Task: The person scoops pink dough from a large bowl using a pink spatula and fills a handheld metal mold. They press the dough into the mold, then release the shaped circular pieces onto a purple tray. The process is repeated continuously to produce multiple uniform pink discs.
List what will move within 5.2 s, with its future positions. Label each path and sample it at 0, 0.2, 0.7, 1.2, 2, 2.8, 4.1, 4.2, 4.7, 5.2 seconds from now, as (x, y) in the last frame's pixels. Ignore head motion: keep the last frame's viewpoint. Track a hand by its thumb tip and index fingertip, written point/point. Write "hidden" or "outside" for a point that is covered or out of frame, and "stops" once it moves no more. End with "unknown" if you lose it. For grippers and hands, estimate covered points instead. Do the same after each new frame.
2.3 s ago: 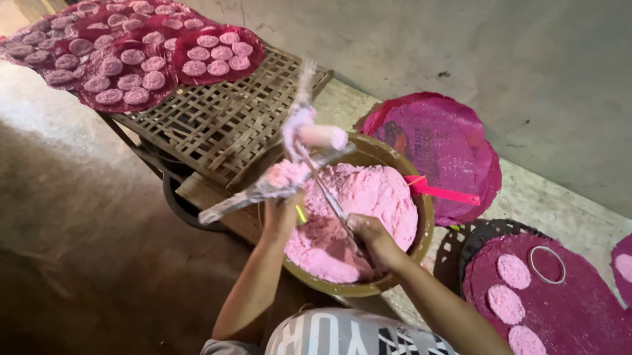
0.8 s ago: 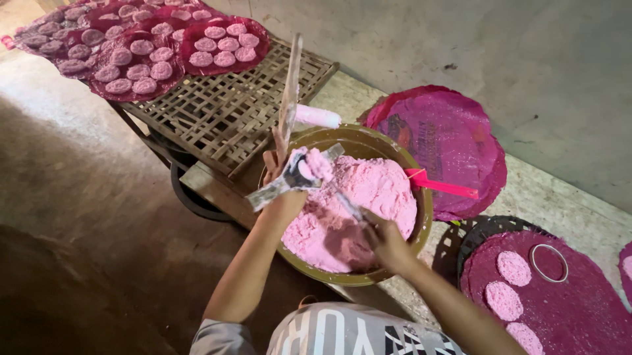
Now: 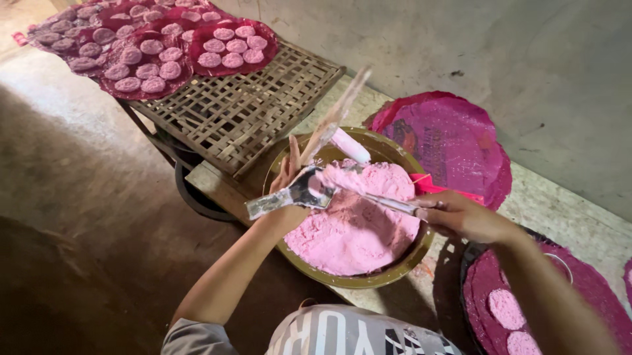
metal dough press mold with brass barrel: (308, 189) (327, 198) (302, 205) (292, 203) (280, 175) (304, 190) (282, 206) (296, 210) (274, 193) (283, 179)
wooden press plunger with handles: (324, 133) (359, 151) (333, 165) (326, 162) (292, 119) (325, 132) (310, 165) (332, 169) (295, 139) (303, 126)
thin dough knife with wooden handle: (397, 205) (395, 198) (403, 212) (406, 213) (335, 234) (358, 211) (392, 219) (377, 211) (352, 211) (335, 217)
left hand: (313, 186)/(316, 165) (332, 186)/(329, 156) (307, 209)/(315, 174) (303, 200)/(308, 181) (296, 175)/(287, 152) (299, 181)/(286, 136) (301, 207)/(305, 193) (303, 203)/(309, 186) (292, 186)/(296, 171) (293, 183)/(287, 155)
right hand: (419, 214)/(406, 216) (400, 203)/(392, 199) (424, 223)/(406, 203) (419, 220)/(400, 196) (359, 254)/(344, 229) (381, 224)/(366, 208) (413, 229)/(390, 197) (403, 223)/(380, 194) (376, 231)/(356, 194) (352, 231)/(336, 210)

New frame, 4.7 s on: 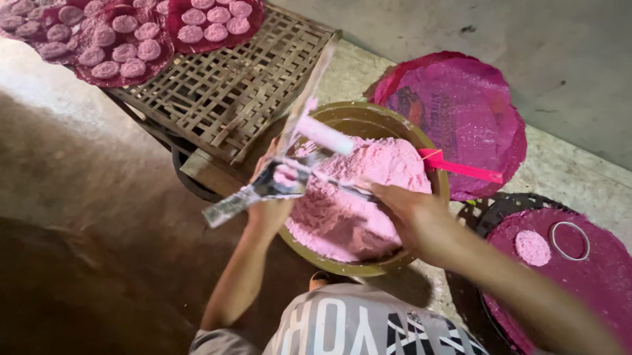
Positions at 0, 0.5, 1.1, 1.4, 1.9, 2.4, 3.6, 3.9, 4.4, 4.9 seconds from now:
metal dough press mold with brass barrel: (279, 179) (287, 165) (263, 159) (245, 183) (234, 160) (409, 264) outside outside outside outside
wooden press plunger with handles: (298, 120) (306, 106) (299, 107) (304, 137) (244, 89) (578, 261) outside outside outside outside
thin dough knife with wooden handle: (363, 193) (346, 199) (374, 190) (388, 129) (372, 192) hidden (347, 202) stops
thin white ring: (570, 241) (570, 241) (570, 241) (570, 241) (570, 241) (570, 241) (570, 241) (570, 241) (570, 241) (544, 247)
black basket tray lined with purple mesh: (563, 276) (563, 276) (563, 276) (563, 276) (563, 276) (563, 276) (570, 282) (568, 276) (583, 265) (560, 263)
left hand: (298, 172)/(301, 155) (299, 168)/(291, 139) (285, 172)/(285, 152) (262, 210)/(268, 189) (264, 171)/(264, 152) (414, 273)/(434, 264) (522, 196)/(525, 192) (481, 242)/(469, 224) (512, 255)/(507, 213) (526, 266)/(545, 220)
right hand: (389, 218)/(366, 180) (363, 217)/(345, 195) (385, 207)/(372, 184) (420, 146)/(410, 126) (385, 216)/(389, 178) (600, 275)/(592, 197) outside outside outside outside

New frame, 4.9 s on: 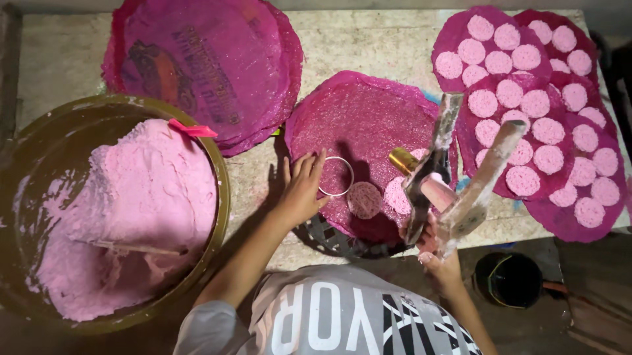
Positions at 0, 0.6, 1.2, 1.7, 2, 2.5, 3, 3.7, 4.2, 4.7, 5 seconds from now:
metal dough press mold with brass barrel: (427, 177) (349, 196) (316, 166) (327, 159) (314, 157) (321, 156) (346, 148) (443, 165) (397, 150) (325, 142) (323, 144)
wooden press plunger with handles: (464, 207) (392, 175) (338, 149) (348, 145) (337, 147) (346, 144) (380, 154) (479, 179) (429, 154) (339, 124) (335, 131)
thin white ring: (334, 176) (330, 181) (330, 181) (330, 181) (330, 181) (330, 181) (330, 181) (331, 141) (328, 145) (327, 151) (327, 151)
left hand: (328, 201)/(321, 150) (299, 139)/(322, 111) (244, 114)/(261, 105) (269, 102)/(284, 102) (252, 98)/(271, 98) (260, 95)/(281, 97) (304, 144)/(313, 121) (335, 158)/(323, 112) (332, 135)/(316, 101) (255, 85)/(270, 94) (260, 100)/(270, 108)
right hand: (421, 257)/(427, 210) (427, 196)/(395, 221) (374, 162)/(383, 179) (377, 162)/(385, 173) (363, 167)/(368, 190) (375, 158)/(382, 190) (409, 188)/(379, 176) (486, 220)/(438, 193) (445, 187)/(408, 181) (364, 129)/(373, 154) (357, 134)/(372, 158)

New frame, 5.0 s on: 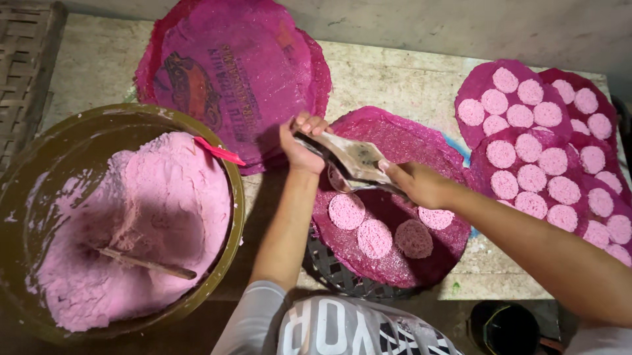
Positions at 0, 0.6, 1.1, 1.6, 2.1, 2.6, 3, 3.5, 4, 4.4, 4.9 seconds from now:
metal dough press mold with brass barrel: (348, 170) (341, 162) (351, 161) (355, 155) (416, 164) (476, 225) (497, 230) (511, 226) outside outside outside
wooden press plunger with handles: (361, 158) (355, 151) (366, 150) (370, 150) (432, 168) (497, 232) (517, 240) (531, 232) outside outside (48, 312)
thin white ring: (346, 176) (346, 176) (346, 176) (346, 176) (342, 179) (368, 186) (364, 172) (394, 196) (404, 219) stops
black basket tray lined with purple mesh: (387, 199) (387, 199) (387, 199) (387, 199) (387, 199) (374, 212) (385, 197) stops
left hand: (292, 118)/(300, 127) (290, 104)/(297, 114) (302, 102)/(308, 111) (311, 127)/(327, 136) (347, 192)/(327, 151) (372, 199)/(361, 154) (355, 151)/(358, 156) (398, 193)/(396, 154) (366, 353)/(378, 341) outside outside
right hand: (384, 164)/(394, 189) (379, 163)/(388, 186) (388, 156)/(392, 178) (389, 165)/(391, 180) (443, 197)/(414, 207) (497, 267)/(458, 251) (516, 274)/(476, 264) (527, 270)/(490, 258) outside/(459, 336) outside (103, 279)/(19, 276)

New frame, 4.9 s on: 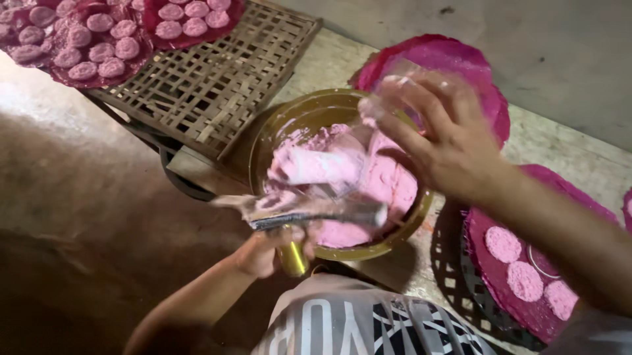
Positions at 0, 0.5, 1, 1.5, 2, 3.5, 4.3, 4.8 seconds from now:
metal dough press mold with brass barrel: (286, 217) (222, 180) (229, 178) (226, 177) (225, 176) (226, 172) (223, 177) (224, 177)
wooden press plunger with handles: (363, 163) (225, 125) (232, 127) (232, 128) (229, 129) (231, 123) (228, 129) (232, 128)
pink plastic spatula: (419, 138) (397, 142) (343, 112) (321, 109) (298, 106) (291, 104) (313, 116) (305, 141)
left hand: (296, 234)/(313, 226) (246, 174)/(245, 169) (251, 171)/(243, 160) (246, 167)/(235, 151) (244, 168)/(233, 152) (249, 171)/(231, 153) (246, 169)/(229, 153) (248, 172)/(226, 155)
right hand: (398, 158)/(390, 124) (418, 158)/(422, 156) (365, 118)/(360, 115) (298, 134)/(301, 129) (308, 116)/(302, 117) (303, 127)/(281, 121) (307, 122)/(312, 123) (289, 151)/(289, 144)

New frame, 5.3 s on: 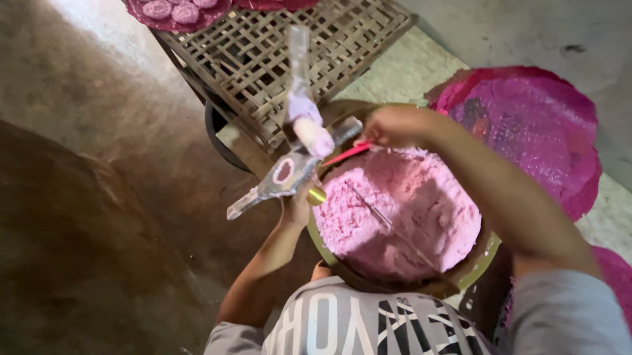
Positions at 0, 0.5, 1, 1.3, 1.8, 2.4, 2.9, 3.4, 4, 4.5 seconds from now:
metal dough press mold with brass barrel: (287, 175) (277, 178) (280, 175) (278, 175) (276, 173) (278, 176) (283, 170) (287, 176) (291, 167) (360, 185)
wooden press plunger with handles: (303, 118) (277, 122) (282, 122) (274, 119) (269, 120) (274, 123) (288, 112) (291, 119) (303, 113) (399, 144)
thin dough knife with wooden handle: (391, 226) (391, 226) (391, 226) (391, 226) (391, 226) (391, 226) (391, 226) (417, 200) (404, 255) (532, 283)
pink plastic spatula: (357, 150) (337, 200) (348, 175) (345, 209) (373, 232) (417, 277) (484, 209) (457, 252) stops
left hand: (312, 176)/(311, 166) (301, 171)/(303, 166) (304, 173)/(303, 167) (300, 173)/(302, 167) (298, 172)/(303, 169) (301, 173)/(302, 167) (308, 171)/(309, 166) (310, 175)/(309, 169) (315, 170)/(317, 169) (373, 188)/(370, 154)
right hand: (369, 160)/(356, 157) (353, 183)/(342, 177) (360, 178)/(351, 173) (356, 201)/(349, 200) (359, 239)/(365, 240) (418, 274)/(413, 254) (473, 206)/(464, 188) (447, 210)/(441, 197) (416, 255)/(415, 256) (540, 283)/(518, 265)

